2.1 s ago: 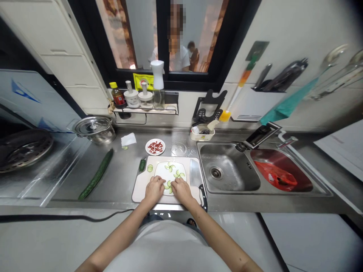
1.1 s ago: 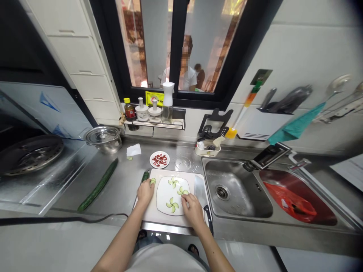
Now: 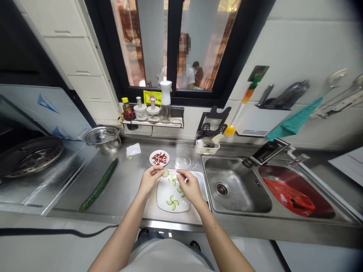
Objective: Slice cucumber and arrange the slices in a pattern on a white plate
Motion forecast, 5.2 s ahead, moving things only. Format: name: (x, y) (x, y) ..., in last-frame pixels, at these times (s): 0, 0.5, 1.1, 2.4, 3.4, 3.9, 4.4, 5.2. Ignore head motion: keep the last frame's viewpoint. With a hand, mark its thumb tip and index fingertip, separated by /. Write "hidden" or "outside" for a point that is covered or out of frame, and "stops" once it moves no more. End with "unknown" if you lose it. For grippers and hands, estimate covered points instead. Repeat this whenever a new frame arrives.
thin cucumber slice: (166, 173) (167, 171) (167, 172) (167, 174) (165, 176) (164, 184) (163, 186) (162, 188)
left hand: (165, 170)/(162, 169) (170, 173)/(166, 170) (166, 170)/(170, 170) (167, 173)/(163, 161) (166, 178)/(165, 169) (161, 185)/(164, 180) (159, 186)/(163, 183) (160, 186)/(163, 184)
right hand: (179, 175)/(176, 172) (170, 173)/(167, 173) (174, 171)/(170, 171) (170, 177)/(167, 178) (167, 180)/(167, 182) (167, 188)/(165, 190) (165, 186)/(164, 186) (165, 191)/(165, 191)

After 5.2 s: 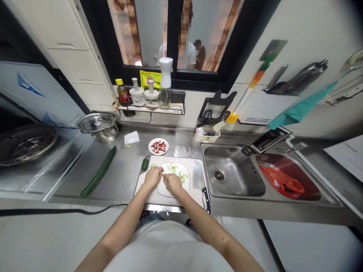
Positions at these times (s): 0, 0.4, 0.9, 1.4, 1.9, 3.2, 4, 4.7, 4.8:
thin cucumber slice: hidden hidden hidden hidden (154, 165) (159, 166) (163, 168) stops
left hand: (160, 173)/(163, 171) (161, 173)/(163, 171) (161, 173)/(164, 171) (158, 170)/(160, 168) (153, 167)/(153, 166) (159, 165)/(157, 163) (158, 160)/(158, 162) (162, 165)/(164, 164) (162, 165)/(162, 160)
right hand: (165, 178)/(165, 178) (165, 178)/(165, 179) (165, 177)/(165, 178) (168, 173)/(167, 171) (178, 177)/(177, 179) (174, 171)/(171, 170) (166, 164)/(165, 166) stops

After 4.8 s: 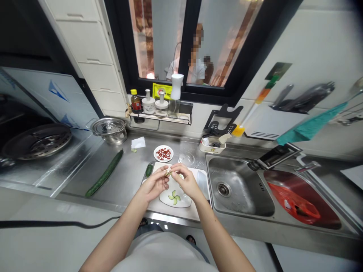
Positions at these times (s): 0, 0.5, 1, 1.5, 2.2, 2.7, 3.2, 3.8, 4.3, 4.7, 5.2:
thin cucumber slice: (168, 173) (167, 170) (169, 170) (167, 170) (167, 171) (166, 175) (166, 181) stops
left hand: (166, 172)/(167, 167) (169, 173)/(165, 162) (170, 173)/(166, 162) (171, 174)/(167, 161) (170, 175)/(169, 161) (169, 177)/(168, 172) (163, 184)/(164, 182) (163, 184)/(165, 182) (163, 185)/(166, 185) stops
right hand: (172, 172)/(170, 172) (173, 176)/(171, 174) (173, 177)/(170, 176) (173, 176)/(169, 176) (171, 175)/(172, 179) (171, 176)/(170, 178) (170, 181)/(169, 182) stops

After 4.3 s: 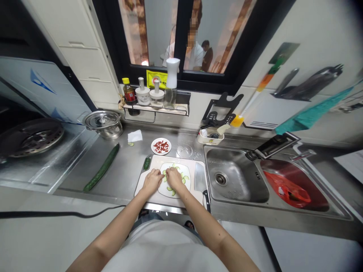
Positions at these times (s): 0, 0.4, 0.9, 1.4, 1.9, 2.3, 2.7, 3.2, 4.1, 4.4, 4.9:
left hand: (161, 178)/(164, 177) (162, 177)/(164, 178) (162, 177)/(164, 177) (161, 177)/(165, 177) (159, 176)/(165, 174) (159, 178)/(164, 177) (160, 179)/(165, 178) (159, 176)/(164, 175) (155, 147)/(156, 145) stops
right hand: (168, 173)/(167, 174) (168, 174)/(167, 175) (168, 175)/(168, 176) (170, 175)/(169, 176) (170, 174)/(169, 176) (167, 176)/(166, 177) (167, 177)/(166, 179) (167, 176)/(166, 176) (189, 176)/(186, 177) (191, 177)/(188, 178) (191, 178)/(188, 179)

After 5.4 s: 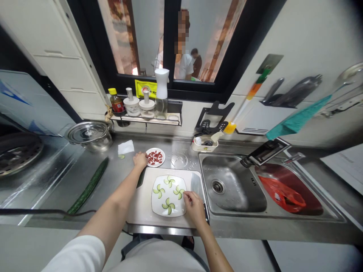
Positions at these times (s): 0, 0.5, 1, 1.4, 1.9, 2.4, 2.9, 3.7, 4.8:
small red chili piece: hidden (147, 157) (157, 161) (170, 169) (171, 172) (169, 177) (169, 181) stops
left hand: (149, 157)/(146, 157) (147, 156)/(146, 157) (159, 158)/(159, 158) (169, 167)/(169, 167) (171, 171)/(170, 170) (165, 175)/(165, 172) (166, 179)/(166, 179) (168, 179)/(167, 179) (163, 175)/(164, 174)
right hand: (185, 194)/(182, 195) (186, 195)/(183, 196) (181, 183)/(178, 183) (174, 170)/(171, 170) (173, 172)/(171, 172) (173, 177)/(172, 178) (171, 181)/(171, 182) (172, 181)/(172, 181) (178, 176)/(176, 177)

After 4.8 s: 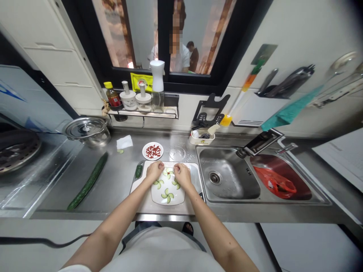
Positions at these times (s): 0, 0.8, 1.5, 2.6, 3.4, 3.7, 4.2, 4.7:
small red chili piece: hidden hidden hidden hidden (139, 158) (143, 157) (152, 155) (162, 160)
left hand: (162, 167)/(163, 166) (154, 165)/(155, 164) (148, 153)/(146, 154) (144, 154)/(146, 155) (139, 156)/(139, 158) unknown
right hand: (176, 167)/(174, 168) (176, 182)/(174, 184) (179, 183)/(176, 185) (179, 184)/(177, 186) (178, 186)/(176, 188) (180, 187)/(177, 188) (175, 176)/(173, 177) (172, 163)/(171, 165)

